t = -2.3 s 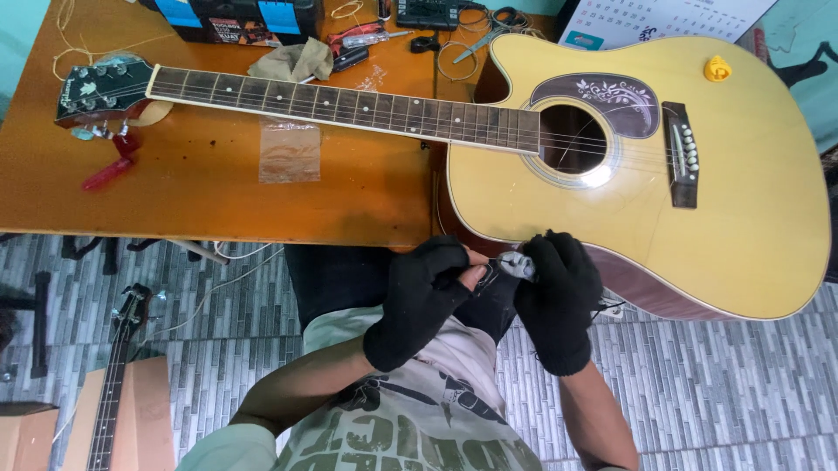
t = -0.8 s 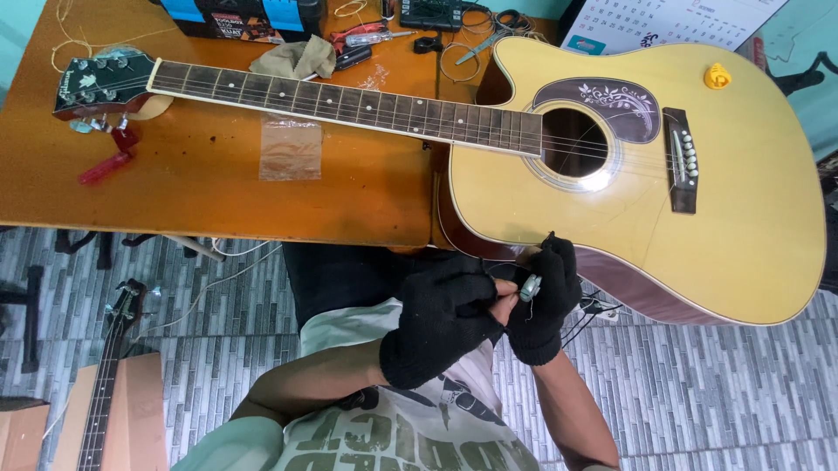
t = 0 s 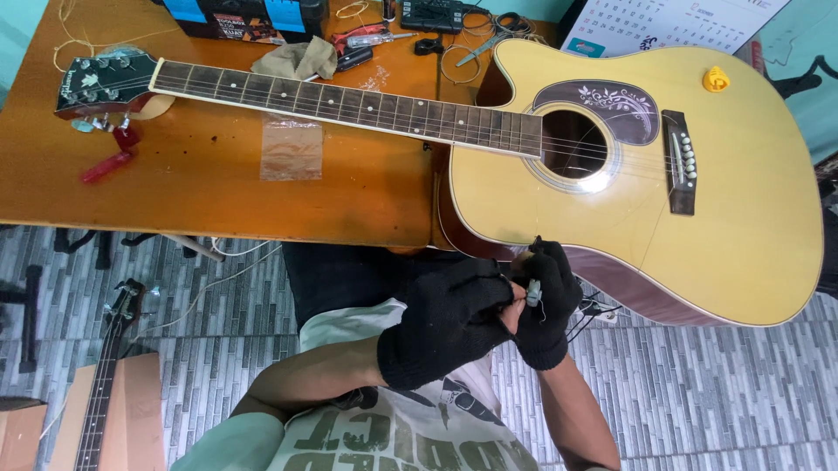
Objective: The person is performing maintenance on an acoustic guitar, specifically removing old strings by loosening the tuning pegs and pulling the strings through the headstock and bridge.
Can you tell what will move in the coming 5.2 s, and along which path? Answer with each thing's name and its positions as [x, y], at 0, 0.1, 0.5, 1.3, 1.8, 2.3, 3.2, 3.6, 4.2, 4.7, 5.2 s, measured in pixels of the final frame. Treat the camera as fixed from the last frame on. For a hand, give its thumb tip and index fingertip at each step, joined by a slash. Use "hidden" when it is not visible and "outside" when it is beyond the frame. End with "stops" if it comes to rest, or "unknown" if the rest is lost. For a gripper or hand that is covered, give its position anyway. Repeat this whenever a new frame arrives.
metal pliers: [534, 293] [535, 295] [528, 292] [521, 290] [523, 283] [530, 277] [544, 282] [568, 308] [577, 292] [569, 295] [581, 294]
loose guitar string: [515, 283] [515, 283] [512, 275] [507, 269] [506, 266] [502, 263] [504, 263] [512, 275] [513, 274] [510, 270] [467, 257]
left hand: [524, 316]/[532, 280] [531, 327]/[531, 291] [527, 329]/[520, 292] [514, 317]/[514, 271] [511, 272]/[515, 288] [505, 280]/[513, 277] [499, 280]/[504, 290] [502, 293]/[513, 286] [516, 294]/[514, 267] [508, 285]/[503, 272] [501, 311]/[511, 293]
right hand: [509, 267]/[520, 260] [510, 266]/[519, 259] [500, 274]/[509, 273] [505, 279]/[491, 282] [498, 277]/[500, 287] [508, 267]/[511, 257] [509, 268]/[515, 269] [512, 278]/[527, 280] [536, 270]/[538, 275] [529, 270]/[528, 282] [528, 288]/[532, 306]

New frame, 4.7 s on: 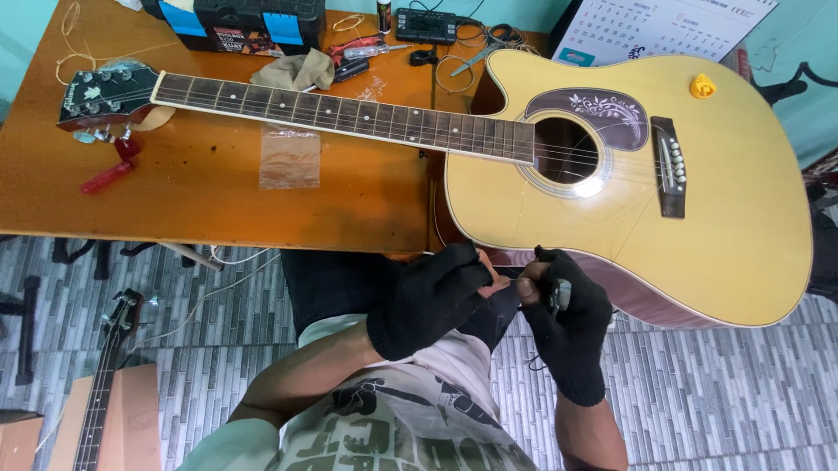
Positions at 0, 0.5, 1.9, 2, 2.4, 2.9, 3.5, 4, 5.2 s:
metal pliers: [560, 296] [573, 295] [565, 297] [562, 298] [556, 295] [556, 286] [554, 281] [544, 279] [550, 265]
loose guitar string: [503, 272] [460, 260] [463, 257] [463, 258] [463, 255] [470, 253] [470, 248] [494, 268] [499, 269]
left hand: [502, 287]/[497, 274] [494, 312]/[503, 294] [503, 301]/[490, 287] [499, 299]/[493, 288] [500, 307]/[485, 289] [496, 303]/[485, 281] [502, 298]/[495, 277] [493, 279]/[487, 268] [490, 269]/[501, 266]
right hand: [521, 272]/[521, 284] [521, 290]/[525, 307] [516, 289]/[520, 306] [517, 290]/[518, 307] [510, 289]/[514, 308] [512, 283]/[514, 301] [508, 271]/[510, 284] [501, 268]/[496, 276] [514, 266]/[506, 259]

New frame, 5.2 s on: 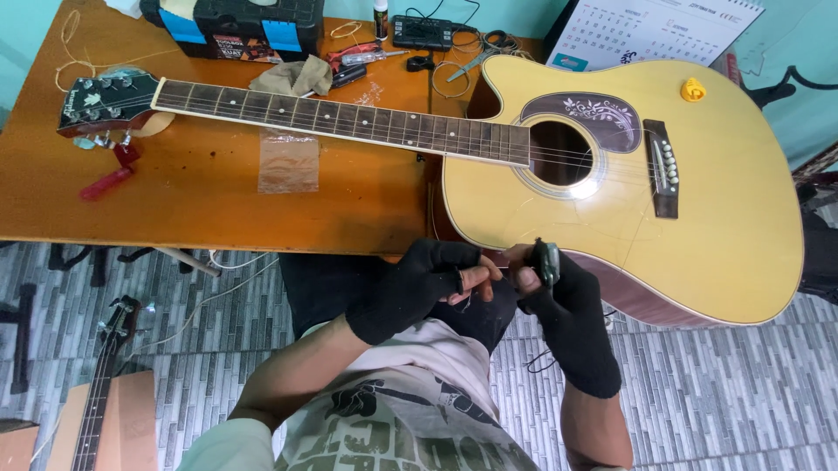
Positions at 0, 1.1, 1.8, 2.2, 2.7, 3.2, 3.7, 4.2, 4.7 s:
metal pliers: [547, 264] [522, 292] [529, 287] [533, 288] [536, 291] [527, 304] [516, 316] [525, 308] [425, 175]
loose guitar string: [498, 268] [493, 270] [491, 271] [491, 271] [494, 275] [487, 276] [483, 280] [492, 288] [400, 251]
left hand: [489, 269]/[500, 266] [490, 282]/[489, 302] [488, 292]/[497, 287] [491, 304]/[499, 297] [489, 311]/[499, 305] [488, 301]/[497, 297] [488, 313]/[493, 307] [485, 295]/[499, 302] [362, 227]/[378, 221]
right hand: [513, 265]/[505, 259] [488, 285]/[496, 275] [493, 276]/[496, 282] [493, 282]/[495, 286] [506, 280]/[500, 288] [505, 288]/[495, 291] [493, 301]/[499, 310] [469, 298]/[463, 286] [389, 192]/[404, 184]

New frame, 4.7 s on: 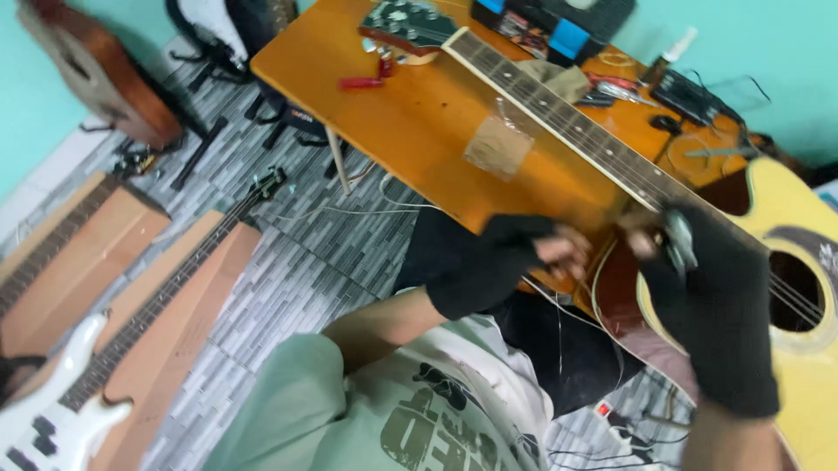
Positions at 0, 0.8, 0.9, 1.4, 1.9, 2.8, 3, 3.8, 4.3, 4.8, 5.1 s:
metal pliers: [680, 243] [575, 176] [579, 175] [535, 177] [503, 179] [502, 173] [502, 158] [529, 180] [527, 188] [501, 86] [513, 95]
loose guitar string: [596, 290] [614, 276] [609, 277] [607, 273] [590, 266] [555, 223] [564, 226] [553, 227] [559, 240] [564, 171] [559, 174]
left hand: [573, 249]/[585, 251] [531, 203]/[532, 191] [525, 205]/[524, 192] [511, 215]/[510, 206] [495, 215]/[500, 214] [489, 202]/[498, 205] [503, 216]/[514, 213] [492, 202]/[506, 199] [504, 200]/[508, 212] [474, 109]/[484, 92] [478, 110]/[494, 95]
right hand: [633, 237]/[644, 237] [545, 172]/[536, 182] [543, 176]/[535, 182] [502, 191]/[507, 193] [487, 204]/[477, 186] [489, 187]/[491, 190] [487, 175]/[496, 185] [543, 180]/[524, 196] [551, 183]/[514, 192] [513, 106]/[513, 102] [527, 100]/[488, 94]

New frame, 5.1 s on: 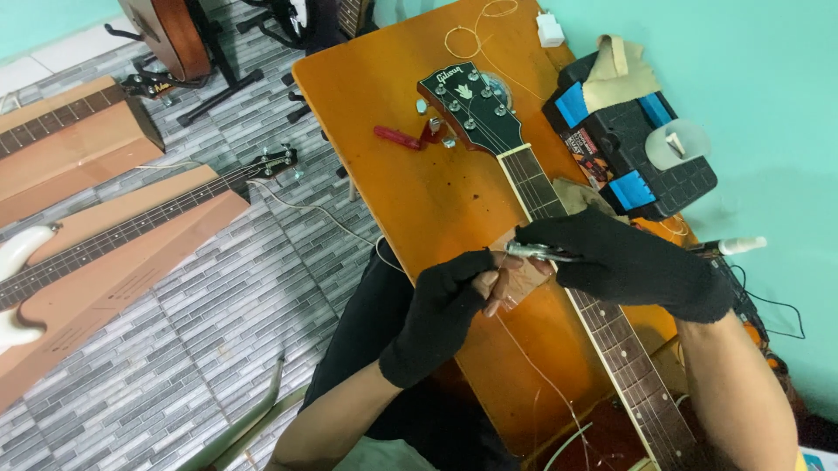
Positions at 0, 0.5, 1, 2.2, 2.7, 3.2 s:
metal pliers: [540, 253] [541, 262] [540, 236] [539, 275] [535, 279] [534, 280]
loose guitar string: [550, 385] [526, 411] [544, 383] [548, 395] [552, 394] [555, 395]
left hand: [491, 275]/[517, 263] [494, 311]/[524, 311] [493, 284]/[486, 280] [490, 292]/[497, 272] [493, 282]/[510, 278] [500, 283]/[514, 283]
right hand: [552, 266]/[513, 237] [555, 278]/[518, 254] [547, 252]/[514, 210] [544, 309]/[512, 254] [545, 305]/[523, 260] [542, 312]/[516, 269]

